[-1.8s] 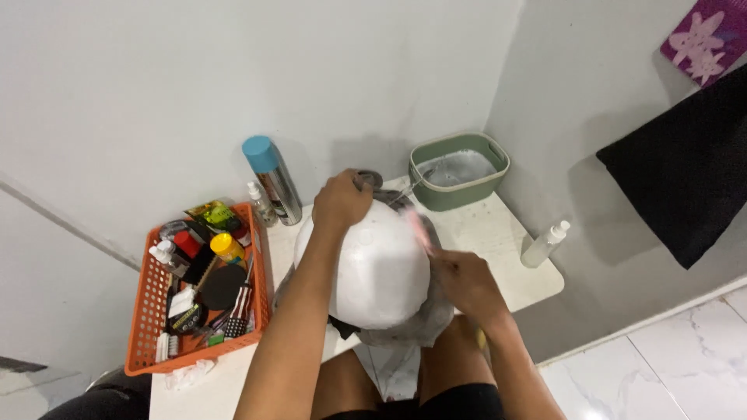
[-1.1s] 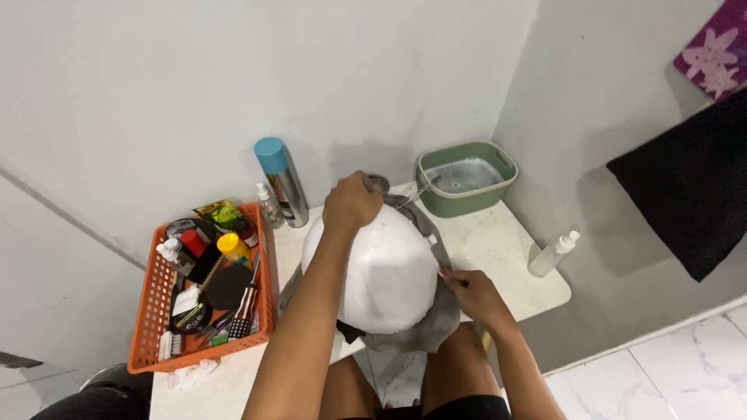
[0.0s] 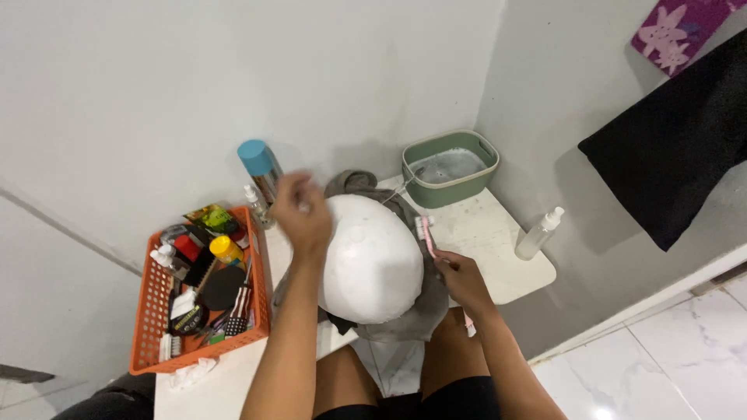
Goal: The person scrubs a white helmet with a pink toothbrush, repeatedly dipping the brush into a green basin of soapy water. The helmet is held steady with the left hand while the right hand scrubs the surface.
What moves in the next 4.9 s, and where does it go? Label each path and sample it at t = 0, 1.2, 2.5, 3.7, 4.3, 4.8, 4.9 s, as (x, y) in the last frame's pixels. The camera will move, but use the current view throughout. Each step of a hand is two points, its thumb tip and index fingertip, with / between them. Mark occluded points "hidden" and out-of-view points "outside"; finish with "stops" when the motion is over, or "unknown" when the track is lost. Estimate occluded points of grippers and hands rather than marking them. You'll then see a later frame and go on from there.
white helmet liner: (366, 259) (371, 253) (340, 276) (340, 281) stops
pink brush: (434, 253) (430, 260) (406, 282) (387, 268) (378, 267) (392, 249) (379, 281)
left hand: (309, 186)/(311, 175) (368, 182)/(366, 181) (326, 209)/(327, 202) (332, 203)/(339, 200) stops
right hand: (435, 258)/(432, 253) (437, 273)/(430, 263) (410, 282)/(396, 275) (392, 286)/(385, 273) (387, 282)/(378, 278) (402, 265)/(394, 257) (393, 275)/(387, 267)

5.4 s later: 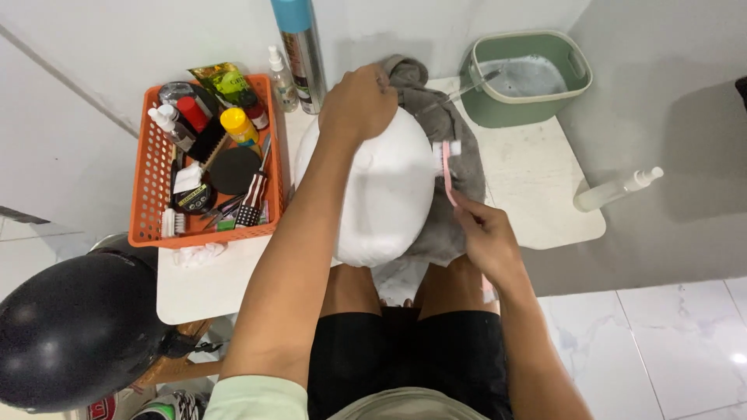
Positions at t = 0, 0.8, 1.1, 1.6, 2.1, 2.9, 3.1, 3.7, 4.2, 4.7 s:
pink brush: (452, 197) (444, 210) (450, 210) (448, 222) (447, 216) (427, 209) (440, 213) (439, 208) (448, 209) (425, 227)
right hand: (459, 208)/(451, 191) (451, 214)/(444, 205) (457, 216)/(450, 201) (455, 234)/(456, 214) (444, 223)/(439, 233) (438, 227)/(463, 256) (443, 221)/(441, 211) (447, 230)/(441, 199) (457, 233)/(453, 207) (443, 257)/(460, 280)

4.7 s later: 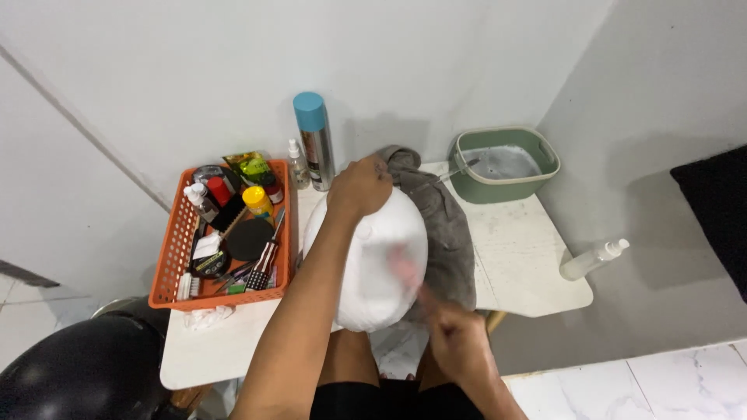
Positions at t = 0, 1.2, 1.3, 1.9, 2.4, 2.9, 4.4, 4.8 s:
pink brush: (420, 291) (421, 270) (398, 296) (441, 266) (444, 266) (439, 262) (409, 319) (419, 323)
right hand: (438, 320)/(454, 342) (445, 305)/(423, 273) (411, 314)/(398, 296) (444, 274)/(437, 265) (451, 272)/(442, 263) (442, 276)/(441, 259) (416, 337)/(405, 318) (427, 336)/(420, 321)

